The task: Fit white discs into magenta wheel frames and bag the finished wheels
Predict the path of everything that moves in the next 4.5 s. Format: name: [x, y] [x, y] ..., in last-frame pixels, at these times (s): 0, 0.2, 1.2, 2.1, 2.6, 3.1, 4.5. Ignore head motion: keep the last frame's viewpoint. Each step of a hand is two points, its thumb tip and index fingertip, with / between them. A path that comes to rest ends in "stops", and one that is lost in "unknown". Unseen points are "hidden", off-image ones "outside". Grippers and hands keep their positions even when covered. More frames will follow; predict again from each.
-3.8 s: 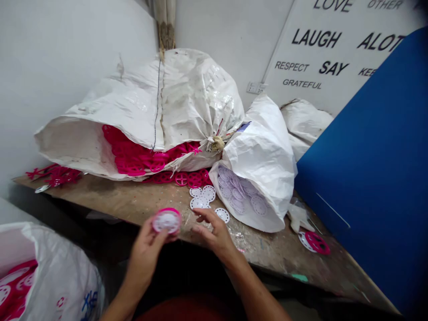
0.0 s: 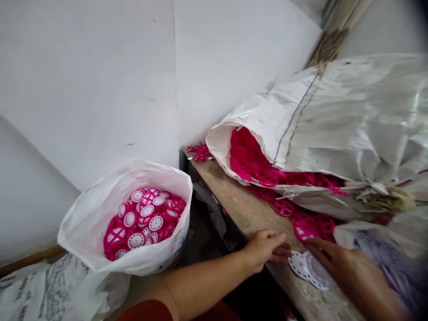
magenta wheel frame: [304, 232] [298, 251] [326, 280] [303, 278] hidden hidden hidden
white perforated disc: hidden hidden [339, 304] [312, 288] hidden hidden hidden
left hand: [289, 236]/[290, 239] [293, 245]/[293, 242] [334, 293]/[336, 281] [312, 290]/[303, 272] [288, 220]/[290, 214] [291, 218]/[291, 219] [250, 208]/[240, 188]
right hand: [312, 246]/[305, 243] [306, 275]/[296, 263] [358, 302]/[344, 293] [328, 295]/[317, 283] [362, 277]/[350, 263] [343, 261]/[338, 248] [358, 279]/[350, 268]

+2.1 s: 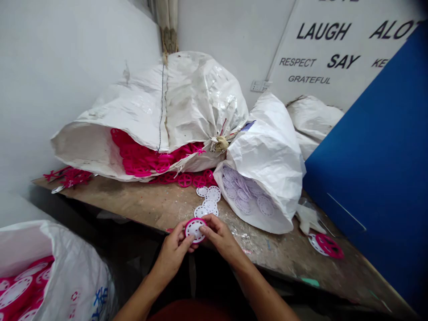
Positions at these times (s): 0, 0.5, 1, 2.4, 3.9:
left hand: [194, 233]/[193, 223] [174, 193]/[176, 187] [184, 188]/[185, 189] [117, 214]/[106, 199] [183, 210]/[179, 207]
right hand: [201, 228]/[199, 224] [223, 197]/[218, 193] [216, 194]/[213, 188] [217, 201]/[215, 197] [202, 208]/[203, 206]

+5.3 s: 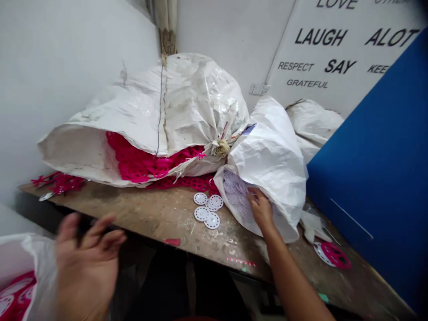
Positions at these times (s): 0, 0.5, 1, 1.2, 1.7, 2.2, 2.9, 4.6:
magenta wheel frame: hidden hidden [198, 207] [196, 215] [200, 217] hidden hidden hidden
white perforated disc: hidden hidden [228, 198] [200, 218] [200, 222] hidden hidden hidden
right hand: [246, 194]/[245, 189] [247, 197]/[244, 194] [236, 198]/[236, 194] [208, 214]/[205, 209] [205, 223]/[205, 212] [238, 203]/[238, 197] [246, 203]/[245, 206] [241, 204]/[239, 199]

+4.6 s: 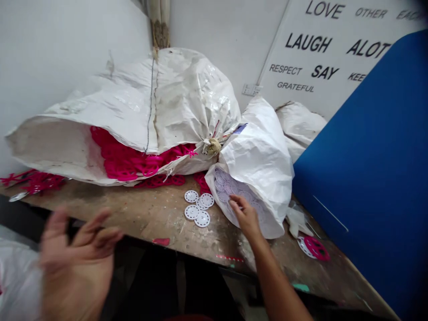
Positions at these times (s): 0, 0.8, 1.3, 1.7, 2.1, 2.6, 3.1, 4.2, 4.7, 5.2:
magenta wheel frame: hidden [181, 189] [195, 218] [194, 227] [186, 225] hidden hidden hidden hidden hidden
white perforated disc: hidden [233, 214] [197, 226] [195, 227] [186, 228] hidden hidden hidden hidden hidden
magenta wheel frame: hidden hidden hidden hidden hidden hidden [178, 199] [195, 227] [190, 224] [192, 230]
white perforated disc: hidden hidden hidden hidden hidden hidden [229, 206] [211, 214] [200, 222] [193, 233]
left hand: [106, 226]/[97, 204] [181, 196]/[182, 198] [192, 221]/[194, 216] [191, 227]/[193, 217] [184, 233]/[182, 224] [157, 195]/[157, 186] [173, 208]/[179, 205] [191, 229]/[189, 220] stops
right hand: [230, 202]/[228, 198] [235, 211]/[237, 208] [205, 219]/[205, 218] [203, 218]/[200, 217] [191, 230]/[190, 217] [224, 213]/[224, 205] [228, 207]/[227, 204] [215, 212]/[216, 218] [203, 225]/[202, 212] [201, 227]/[194, 218]

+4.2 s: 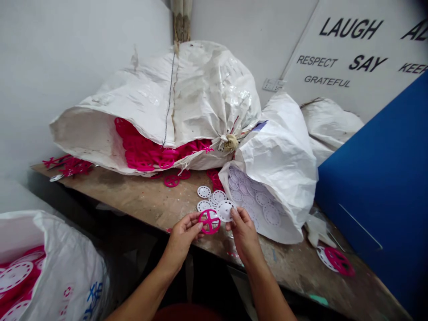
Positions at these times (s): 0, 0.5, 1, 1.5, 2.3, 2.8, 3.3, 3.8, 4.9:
white perforated disc: [226, 210] [214, 218] [207, 227] [208, 225] hidden hidden hidden hidden hidden
magenta wheel frame: [172, 181] [172, 181] [172, 181] [172, 181] [172, 181] [175, 192] [205, 218] [208, 218] [54, 225]
white perforated disc: hidden hidden hidden hidden hidden hidden [208, 220] [209, 229] [47, 230]
left hand: [205, 223]/[203, 214] [207, 222]/[206, 215] [204, 223]/[206, 216] [209, 228]/[207, 219] [168, 187]/[171, 183] [176, 192]/[176, 187] [205, 216]/[207, 210] [207, 222]/[211, 213] [85, 231]/[78, 205]
right hand: [231, 210]/[230, 215] [217, 221]/[216, 208] [214, 223]/[208, 213] [215, 224]/[212, 213] [245, 214]/[245, 208] [251, 213]/[250, 205] [215, 218]/[212, 207] [216, 220]/[210, 214] [236, 211]/[232, 206]

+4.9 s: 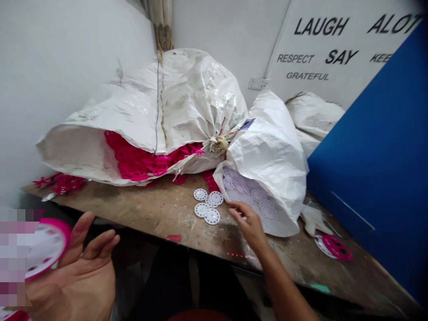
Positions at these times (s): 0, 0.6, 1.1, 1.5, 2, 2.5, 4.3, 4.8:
magenta wheel frame: hidden hidden [205, 217] [199, 225] [205, 223] [71, 229] hidden hidden
white perforated disc: hidden hidden [227, 218] [205, 227] [206, 227] [71, 240] hidden hidden
left hand: [75, 247]/[67, 222] [179, 184]/[181, 183] [199, 230]/[208, 228] [201, 225]/[201, 215] [203, 230]/[203, 221] [104, 243]/[99, 224] [138, 186]/[116, 184] [144, 180]/[116, 174]
right hand: [230, 211]/[226, 206] [255, 225]/[252, 221] [232, 213]/[234, 219] [212, 224]/[208, 216] [212, 221]/[210, 218] [213, 219]/[213, 205] [158, 164]/[162, 162] [167, 143]/[170, 131]

